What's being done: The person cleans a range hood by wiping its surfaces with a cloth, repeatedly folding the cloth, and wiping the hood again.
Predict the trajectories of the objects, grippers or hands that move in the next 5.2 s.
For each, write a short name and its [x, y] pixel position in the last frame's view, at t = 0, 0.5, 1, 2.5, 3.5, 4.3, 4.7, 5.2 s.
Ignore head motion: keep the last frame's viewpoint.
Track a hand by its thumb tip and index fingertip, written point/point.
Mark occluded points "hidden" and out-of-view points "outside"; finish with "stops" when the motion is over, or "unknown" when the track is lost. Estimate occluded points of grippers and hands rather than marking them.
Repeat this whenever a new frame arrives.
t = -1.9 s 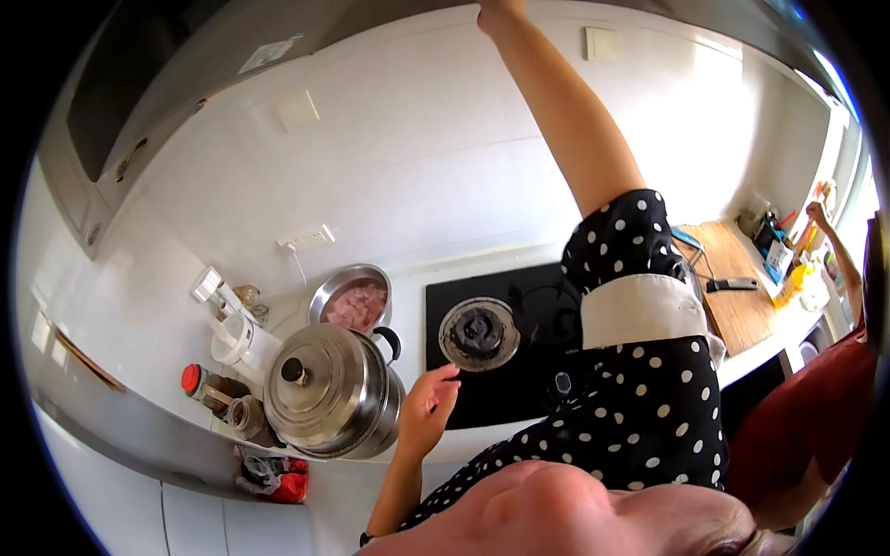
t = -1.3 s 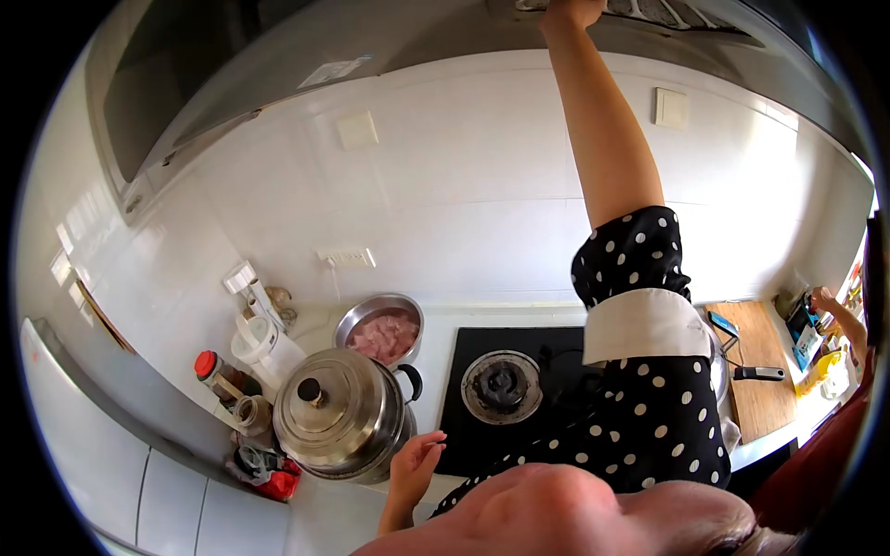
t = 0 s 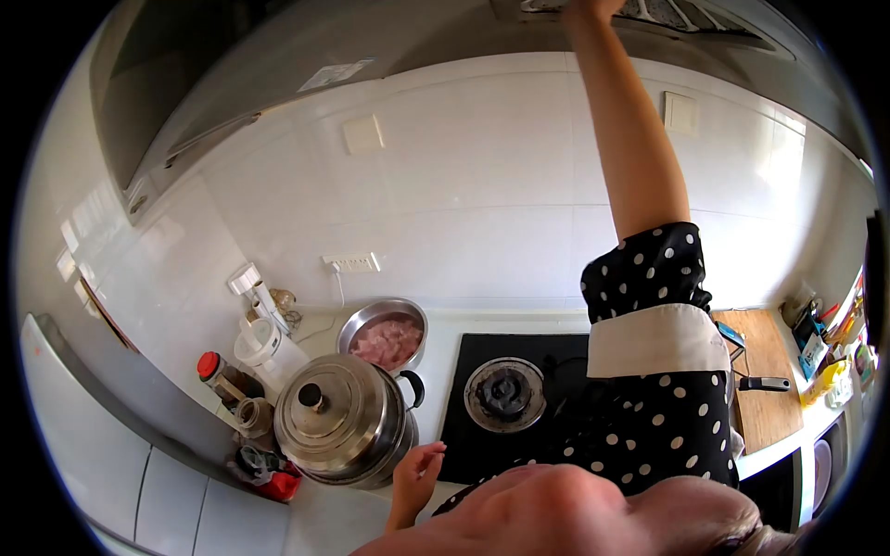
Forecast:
tan cleaning cloth: hidden hidden hidden [621, 325] [605, 74] hidden hidden hidden
left hand: [440, 457]/[441, 447] [447, 455]/[448, 444] [449, 458]/[450, 449] [613, 343]/[617, 313] [616, 83]/[601, 67] outside outside outside
right hand: outside outside outside [638, 327]/[634, 312] [813, 401]/[811, 391] [779, 417]/[779, 411] [765, 434]/[766, 429] [770, 433]/[770, 429]

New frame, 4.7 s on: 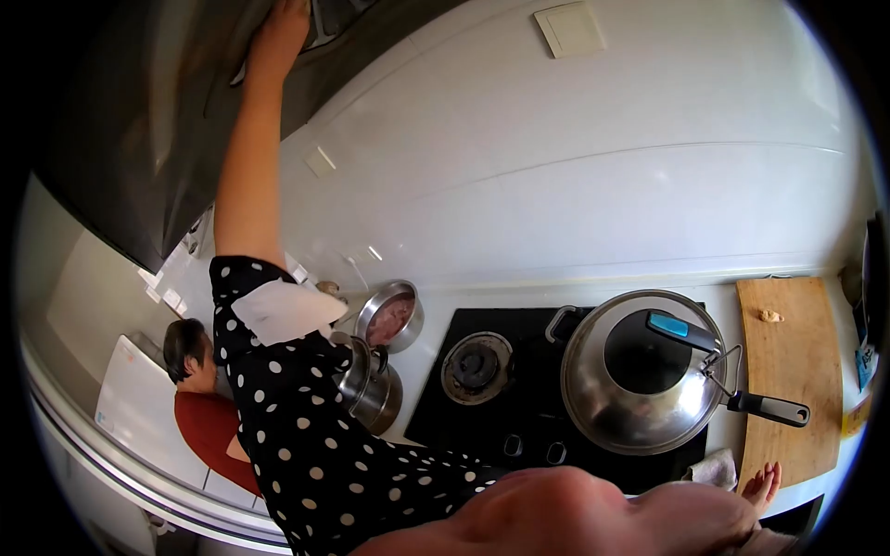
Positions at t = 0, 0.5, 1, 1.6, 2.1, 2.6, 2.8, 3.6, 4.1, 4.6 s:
left hand: [293, 21]/[295, 10] [306, 19]/[309, 8] [307, 40]/[308, 34] [310, 32]/[311, 22] [316, 19]/[321, 7] [324, 19]/[323, 16] [321, 2]/[318, 2] [320, 33]/[323, 24] outside outside

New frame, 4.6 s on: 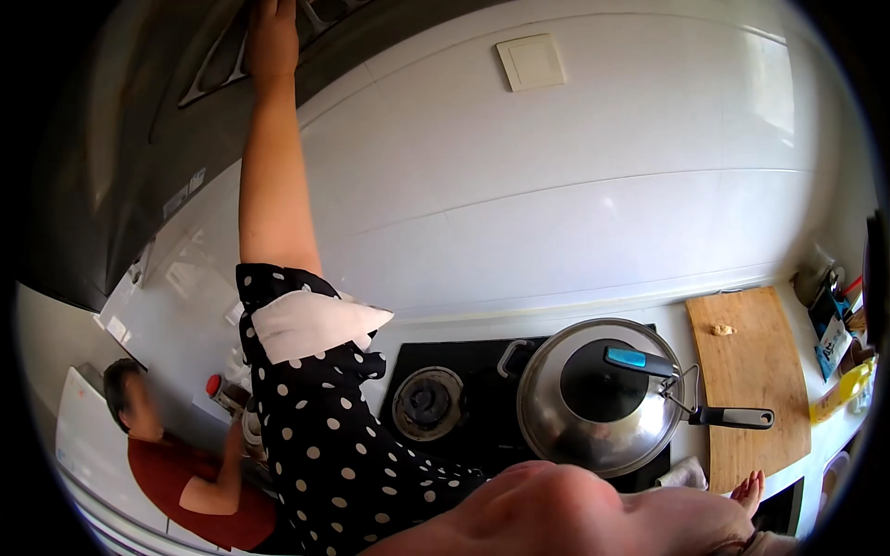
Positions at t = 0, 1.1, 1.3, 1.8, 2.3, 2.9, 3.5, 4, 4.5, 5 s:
tan cleaning cloth: hidden hidden hidden outside [378, 6] [379, 341] [356, 293] hidden hidden hidden
left hand: [290, 8]/outside outside outside outside outside [314, 330]/[340, 269] [342, 413]/[332, 396] [427, 459]/[427, 449] [403, 439]/[404, 432] [379, 433]/[381, 427]
right hand: [757, 478]/[762, 470] [814, 486]/[817, 475] unknown

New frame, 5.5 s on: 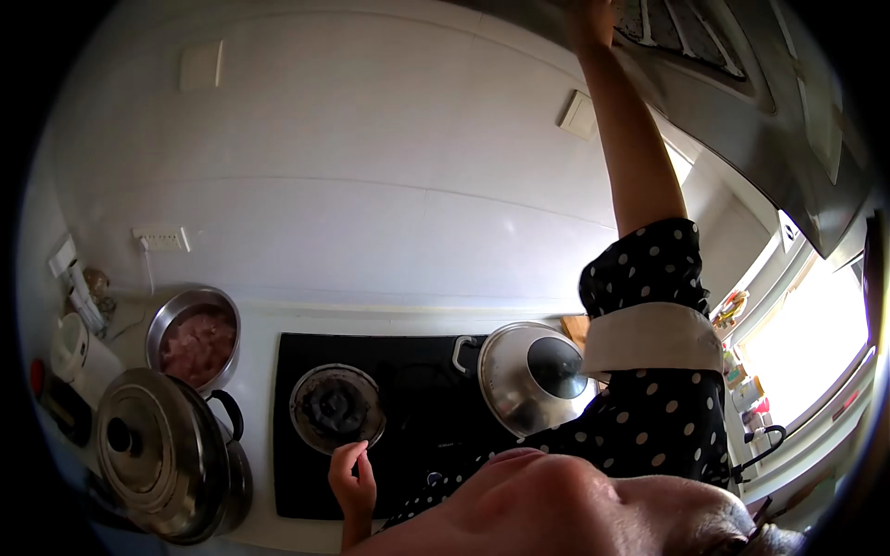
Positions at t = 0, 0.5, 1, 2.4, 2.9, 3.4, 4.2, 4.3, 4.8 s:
tan cleaning cloth: hidden hidden hidden hidden hidden hidden [526, 238] [551, 271] hidden
left hand: [363, 453]/[365, 445] [361, 454]/[364, 445] [363, 451]/[365, 445] [395, 488]/[397, 476] [393, 480]/[396, 470] [401, 482]/[404, 471] [551, 274]/[553, 228] [572, 268]/[580, 224] [553, 68]/[567, 62]
right hand: outside outside outside outside outside outside [538, 216]/[534, 199] [573, 267]/[561, 236] [715, 393]/[728, 374]

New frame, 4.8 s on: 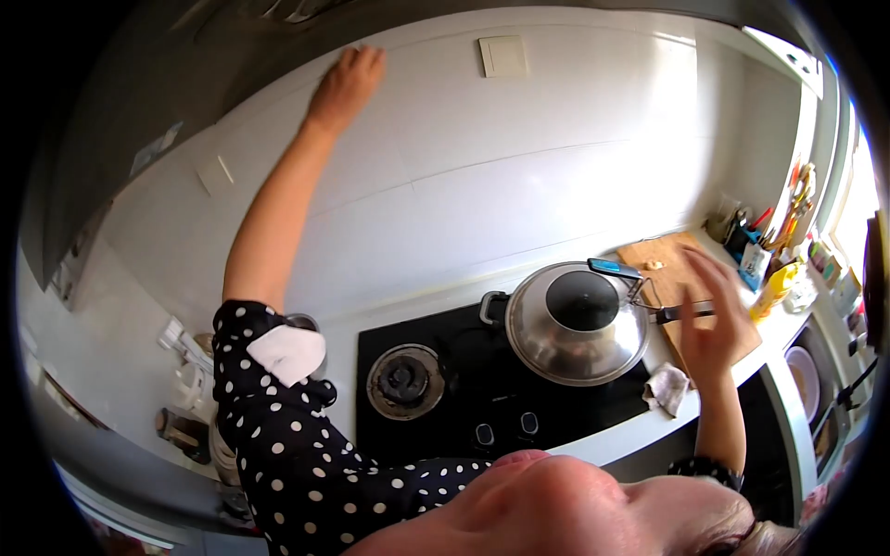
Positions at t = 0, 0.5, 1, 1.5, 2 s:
left hand: [373, 67]/[381, 53] outside outside outside outside
right hand: [689, 288]/[694, 255] [725, 393]/[727, 387] [715, 385]/[715, 379] [708, 399]/[710, 393] [706, 393]/[709, 388]

